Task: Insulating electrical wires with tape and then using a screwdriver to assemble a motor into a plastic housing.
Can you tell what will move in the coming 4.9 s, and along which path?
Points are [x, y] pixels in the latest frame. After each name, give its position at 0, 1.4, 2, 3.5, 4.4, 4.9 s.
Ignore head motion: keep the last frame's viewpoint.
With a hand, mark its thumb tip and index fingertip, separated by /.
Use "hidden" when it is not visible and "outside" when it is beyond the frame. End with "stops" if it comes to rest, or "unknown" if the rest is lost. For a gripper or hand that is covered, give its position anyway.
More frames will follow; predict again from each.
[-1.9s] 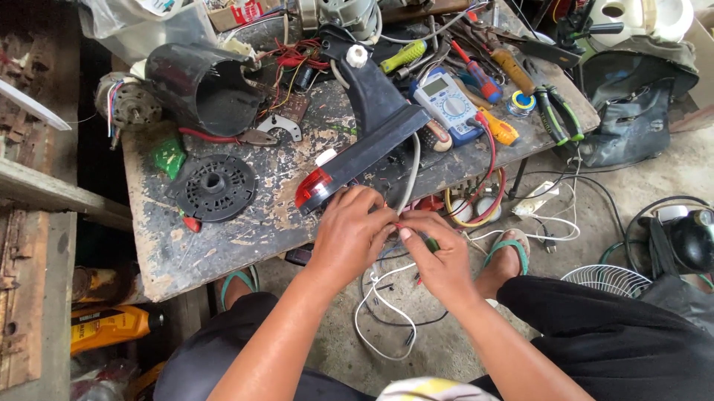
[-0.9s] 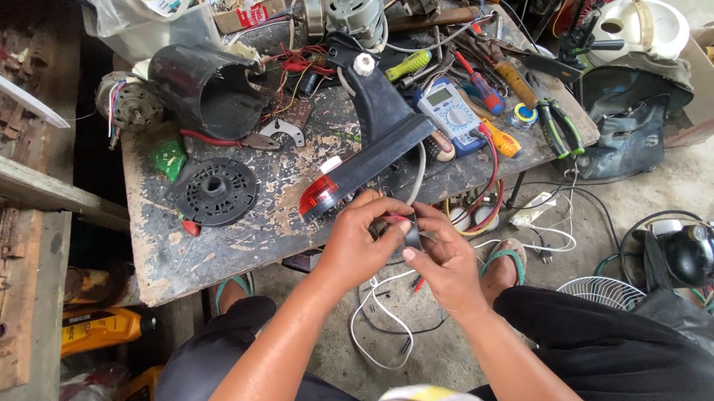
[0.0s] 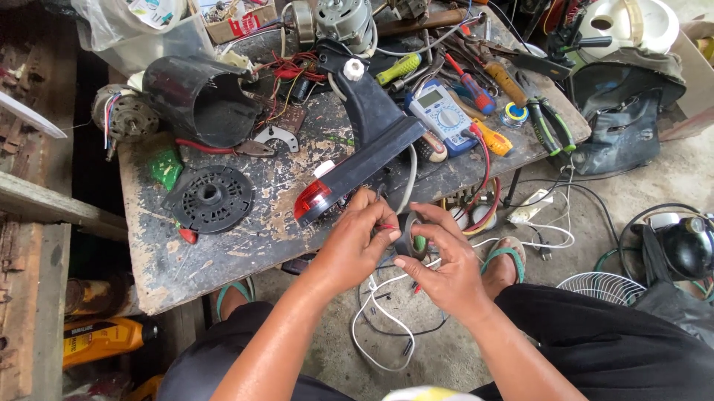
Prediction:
black electrical tape roll: [413, 235] [418, 232] [416, 232] [413, 219] [412, 211] [416, 241]
right hand: [394, 259]/[409, 235] [400, 249]/[415, 229] [396, 254]/[410, 231] [400, 251]/[401, 231] [419, 252]/[400, 200] [423, 263]/[420, 253]

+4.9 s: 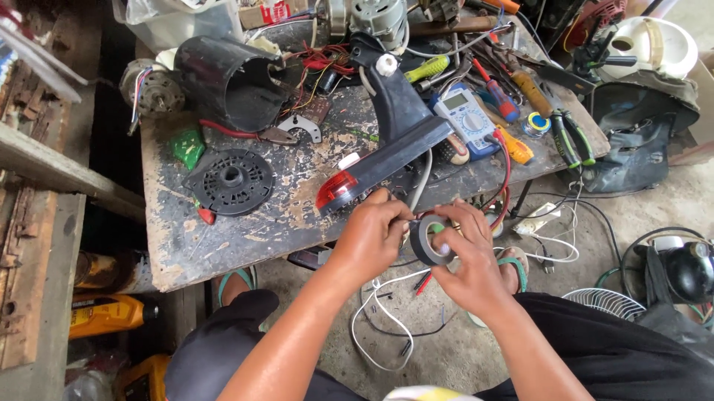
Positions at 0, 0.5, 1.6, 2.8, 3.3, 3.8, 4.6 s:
black electrical tape roll: [433, 239] [431, 208] [439, 224] [460, 196] [470, 211] [519, 118] hidden
grey fan cable with colored wires: [413, 205] [412, 209] [422, 190] [397, 204] [385, 224] [392, 228] [401, 210]
left hand: [401, 223]/[411, 222] [409, 233]/[410, 234] [414, 232]/[409, 245] [387, 228]/[389, 227] [376, 252]/[383, 243] [389, 245]/[378, 253] [353, 206]/[335, 169]
right hand: [438, 263]/[437, 252] [418, 252]/[420, 204] [414, 247]/[432, 229] [456, 222]/[471, 210] [465, 234]/[479, 224] [501, 138]/[520, 133] [455, 148]/[436, 109]

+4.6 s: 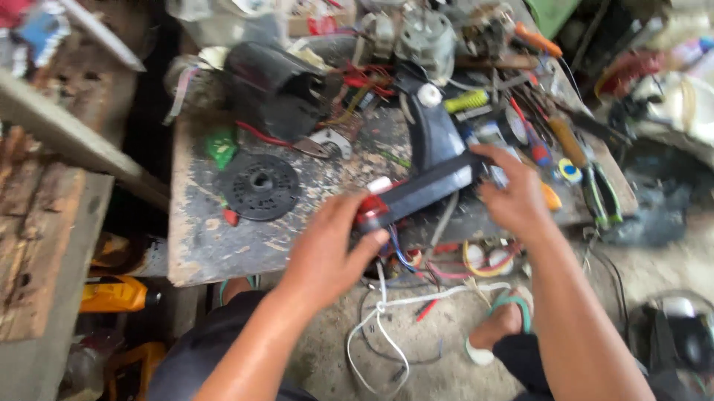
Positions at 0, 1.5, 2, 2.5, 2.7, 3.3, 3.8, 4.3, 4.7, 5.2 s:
black plastic fan base with red end: [430, 169] [543, 78] [519, 77] [492, 75] [482, 65] stops
round black vented motor cover: [259, 185] [259, 185] [259, 185] [259, 185] [259, 185] [269, 189] [295, 189] [280, 152] [248, 137] [182, 135]
left hand: [382, 235]/[368, 194] [362, 237]/[356, 209] [322, 190]/[312, 169] [300, 193]/[292, 171] [280, 184]/[274, 164] [291, 225]/[268, 169] [312, 224]/[296, 174] [285, 177]/[272, 140] [251, 161]/[247, 130] [200, 163]/[203, 127]
right hand: [486, 186]/[472, 145] [471, 43]/[490, 33] unknown

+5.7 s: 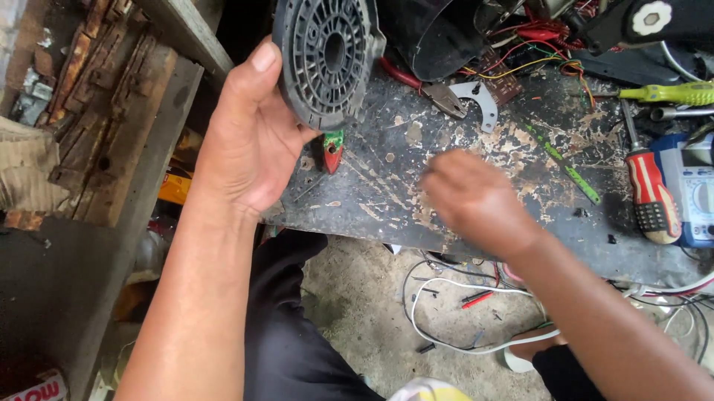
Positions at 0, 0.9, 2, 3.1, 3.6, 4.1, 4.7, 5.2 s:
round black vented motor cover: [328, 53] [398, 129] [401, 141] stops
silver fan motor: outside outside outside outside outside outside outside [563, 40]
left hand: [273, 56]/[322, 26] [402, 178]/[419, 117] [499, 174]/[508, 170] outside outside outside outside [570, 87]/outside
right hand: [429, 187]/[424, 193] [561, 195]/[570, 172] [528, 184]/[530, 175] [554, 170]/[562, 160] [593, 166]/[586, 161] [583, 174]/[579, 164] [479, 305]/[482, 315] [631, 107]/[632, 81]

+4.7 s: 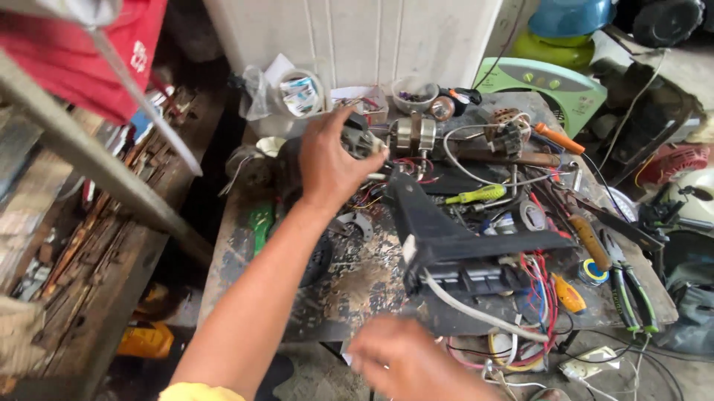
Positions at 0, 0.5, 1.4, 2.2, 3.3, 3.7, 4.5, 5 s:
silver fan motor: [360, 145] [369, 184] [359, 195] stops
left hand: [382, 148]/[357, 110] [385, 205]/[367, 155] [377, 211]/[352, 171] [382, 210]/[353, 171] [377, 210]/[352, 167] [377, 208]/[354, 165] [381, 207]/[359, 162] [383, 206]/[364, 161]
right hand: [350, 354]/[356, 362] [404, 211]/[396, 199] [378, 217]/[378, 214] [379, 217]/[382, 212] [463, 198]/[454, 196] [445, 203]/[437, 201] [463, 266]/[490, 255] [473, 273]/[473, 262]

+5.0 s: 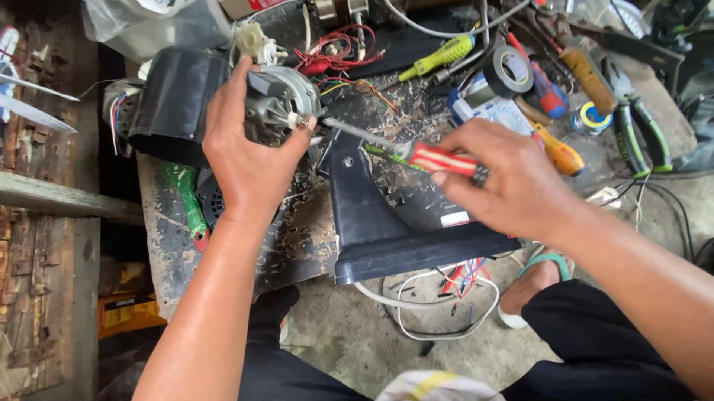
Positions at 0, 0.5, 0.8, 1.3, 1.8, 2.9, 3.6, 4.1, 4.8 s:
red and white handled screwdriver: [435, 158] [424, 169] [427, 169] [428, 163] [423, 154] [389, 172] [398, 171] [402, 151] [398, 174]
left hand: [305, 117]/[244, 59] [311, 117]/[250, 60] [312, 116]/[253, 60] [309, 118]/[252, 59] [303, 121]/[246, 59] [318, 122]/[243, 65] [319, 122]/[242, 66] [309, 129]/[245, 69] [308, 130]/[242, 68]
right hand: [438, 174]/[436, 158] [422, 181]/[423, 169] [423, 182]/[425, 168] [425, 172]/[436, 161] [424, 173]/[439, 152] [476, 134]/[466, 144] [501, 122]/[479, 142] [479, 148]/[470, 152] [440, 170]/[426, 172]

